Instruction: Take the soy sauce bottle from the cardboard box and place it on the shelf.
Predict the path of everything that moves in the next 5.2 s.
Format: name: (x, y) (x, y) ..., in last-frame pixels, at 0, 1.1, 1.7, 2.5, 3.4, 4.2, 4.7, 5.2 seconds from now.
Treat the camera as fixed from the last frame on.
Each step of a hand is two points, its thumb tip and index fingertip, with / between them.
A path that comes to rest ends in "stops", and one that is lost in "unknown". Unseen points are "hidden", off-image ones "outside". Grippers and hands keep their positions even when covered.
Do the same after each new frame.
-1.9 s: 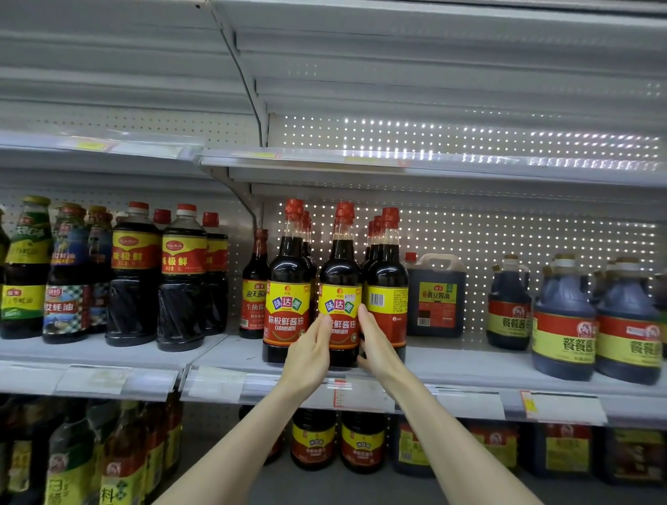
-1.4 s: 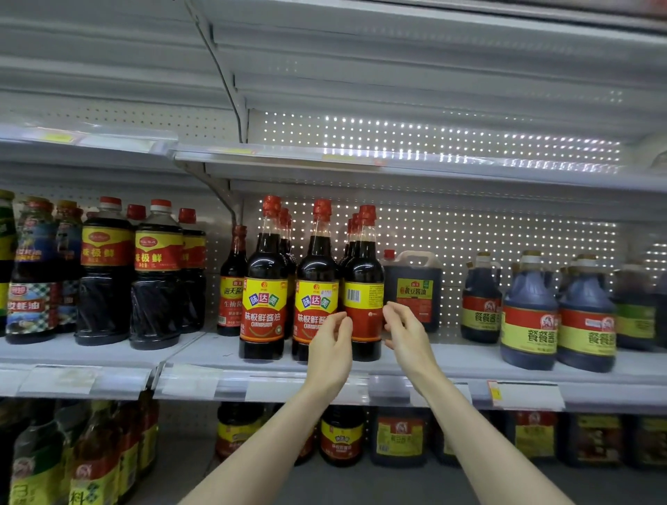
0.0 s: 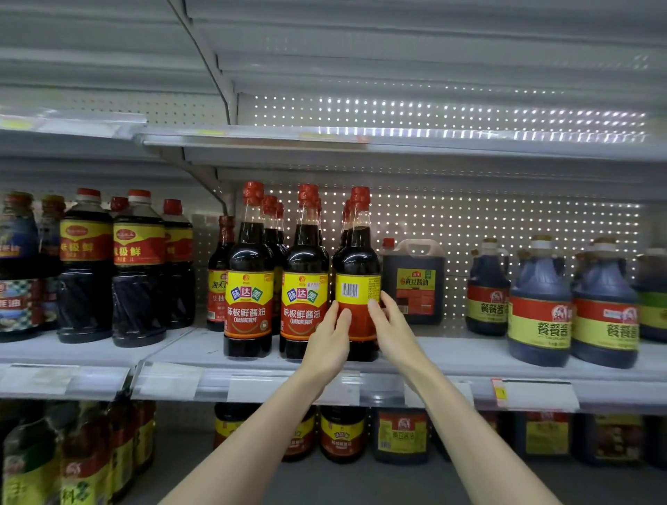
left hand: (346, 304)/(337, 291) (348, 305)/(351, 303) (349, 305)/(357, 312) (345, 301)/(344, 297) (341, 309)/(352, 306) (345, 322)/(339, 308) outside/(340, 501) outside
right hand: (366, 297)/(365, 284) (386, 289)/(371, 289) (381, 289)/(369, 287) (379, 292)/(367, 288) (377, 298)/(370, 293) (378, 309)/(380, 297) outside/(395, 504) outside

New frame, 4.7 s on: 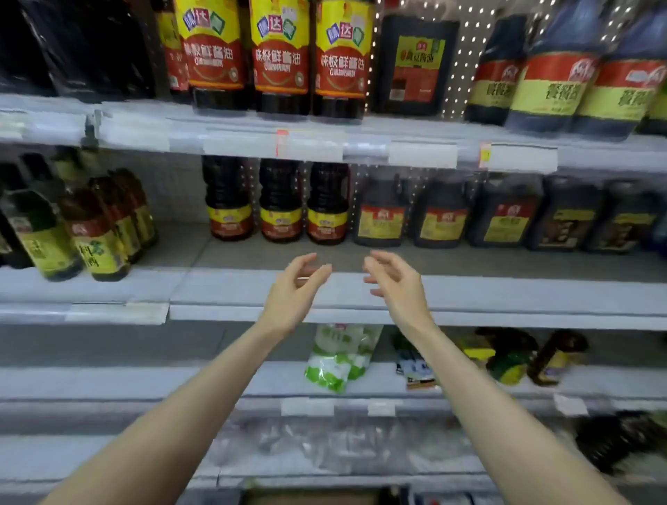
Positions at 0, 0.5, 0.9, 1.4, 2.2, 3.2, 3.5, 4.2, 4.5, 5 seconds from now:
slim light soy sauce bottle: hidden (379, 494) (379, 494) outside outside (409, 258) (299, 143) outside outside (100, 18)
left hand: (328, 263)/(321, 251) (326, 425)/(322, 420) (340, 493)/(340, 490) (356, 490)/(354, 490) (362, 489)/(360, 488) (430, 289)/(414, 234) (346, 185)/(323, 127) (45, 40)/outside (69, 37)/outside (124, 59)/(127, 34)
right hand: (365, 257)/(367, 253) (361, 422)/(361, 418) (382, 490)/(382, 490) (385, 504)/(391, 500) (388, 500)/(392, 494) (414, 128)/(417, 130) (270, 9)/outside outside outside outside

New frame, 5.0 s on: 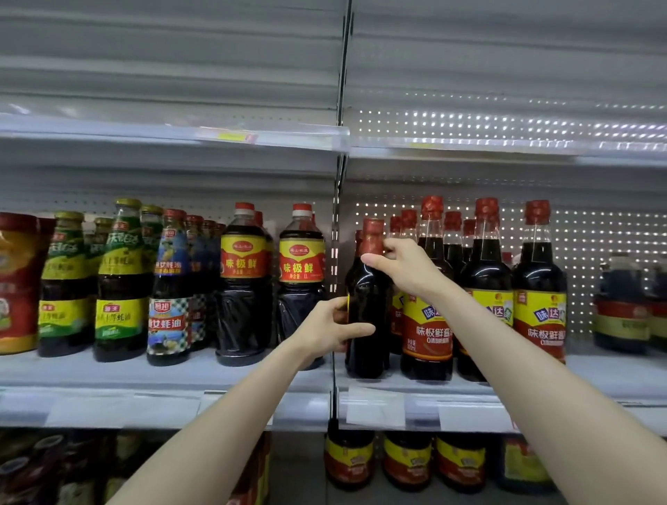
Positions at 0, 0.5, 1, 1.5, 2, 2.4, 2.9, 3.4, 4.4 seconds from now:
left hand: (373, 327)/(373, 306) (378, 320)/(367, 303) (354, 295)/(374, 309) (356, 298)/(370, 310) (355, 305)/(370, 315) (353, 301)/(371, 308) (351, 306)/(362, 314) stops
right hand: (362, 253)/(363, 249) (368, 250)/(367, 254) (385, 311)/(388, 301) (389, 310)/(392, 302) (380, 293)/(383, 295) (387, 305)/(372, 297) (383, 300)/(377, 297) (395, 307)/(380, 302) (398, 307)/(380, 304)

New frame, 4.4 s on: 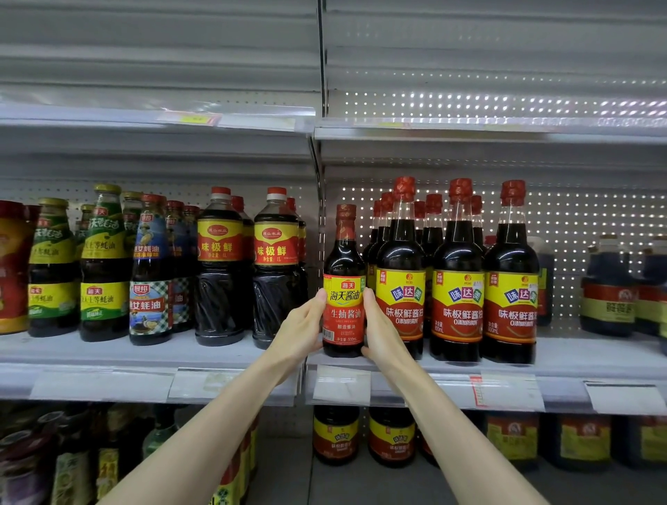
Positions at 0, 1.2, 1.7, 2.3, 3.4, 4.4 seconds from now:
left hand: (324, 287)/(343, 294) (530, 413)/(476, 370) outside outside outside outside
right hand: (365, 288)/(350, 286) (574, 395)/(545, 370) outside outside outside outside

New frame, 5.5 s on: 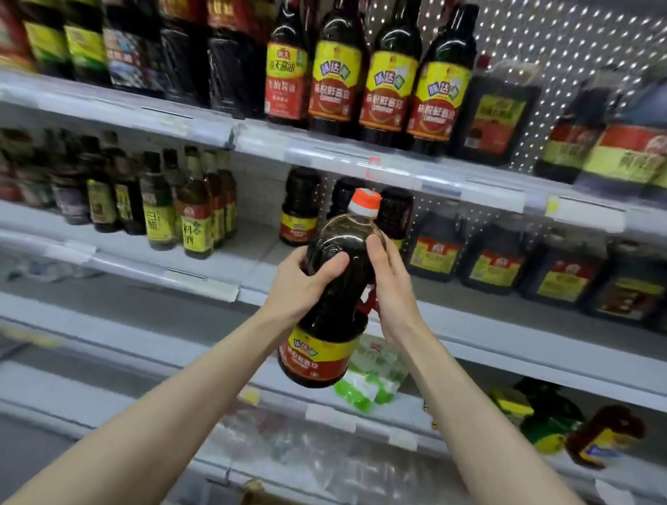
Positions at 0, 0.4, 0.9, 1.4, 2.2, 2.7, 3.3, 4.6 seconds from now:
large soy sauce jug with red handle: (333, 293) (267, 254) (271, 220) (274, 216) (280, 213) (285, 207) stops
left hand: (354, 254)/(341, 251) (282, 229)/(281, 224) (278, 196)/(278, 200) (273, 198)/(278, 197) (273, 221)/(270, 211) (278, 214)/(274, 205) (273, 219)/(273, 213) (271, 233)/(269, 221)
right hand: (362, 232)/(358, 226) (294, 211)/(293, 220) (286, 186)/(294, 192) (292, 195)/(307, 199) (294, 225)/(307, 220) (299, 217)/(310, 213) (297, 230)/(307, 229) (292, 232)/(307, 227)

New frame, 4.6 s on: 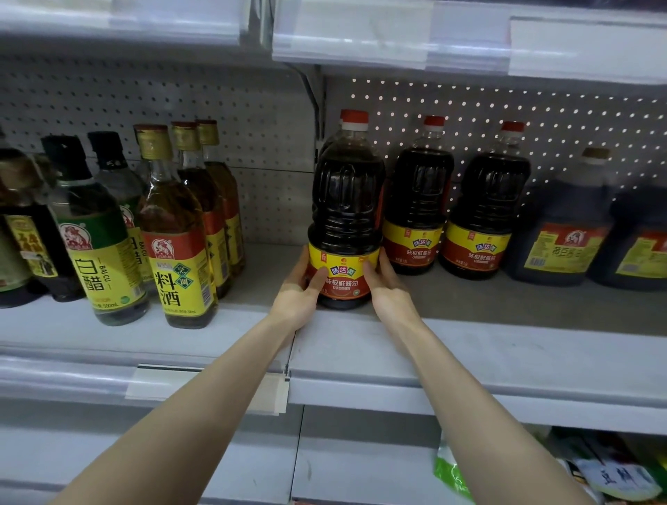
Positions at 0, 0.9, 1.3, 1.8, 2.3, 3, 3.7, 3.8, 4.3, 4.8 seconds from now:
large soy sauce jug with red handle: (347, 213) (324, 233) stops
large soy sauce jug with red handle: hidden outside outside outside outside outside outside outside outside (504, 245)
left hand: (327, 265)/(313, 242) outside/(413, 463) outside outside outside outside outside outside outside/(646, 305) (510, 242)/(467, 210)
right hand: (365, 256)/(379, 242) (513, 484)/(503, 468) outside outside outside outside outside outside outside (517, 157)/(509, 151)

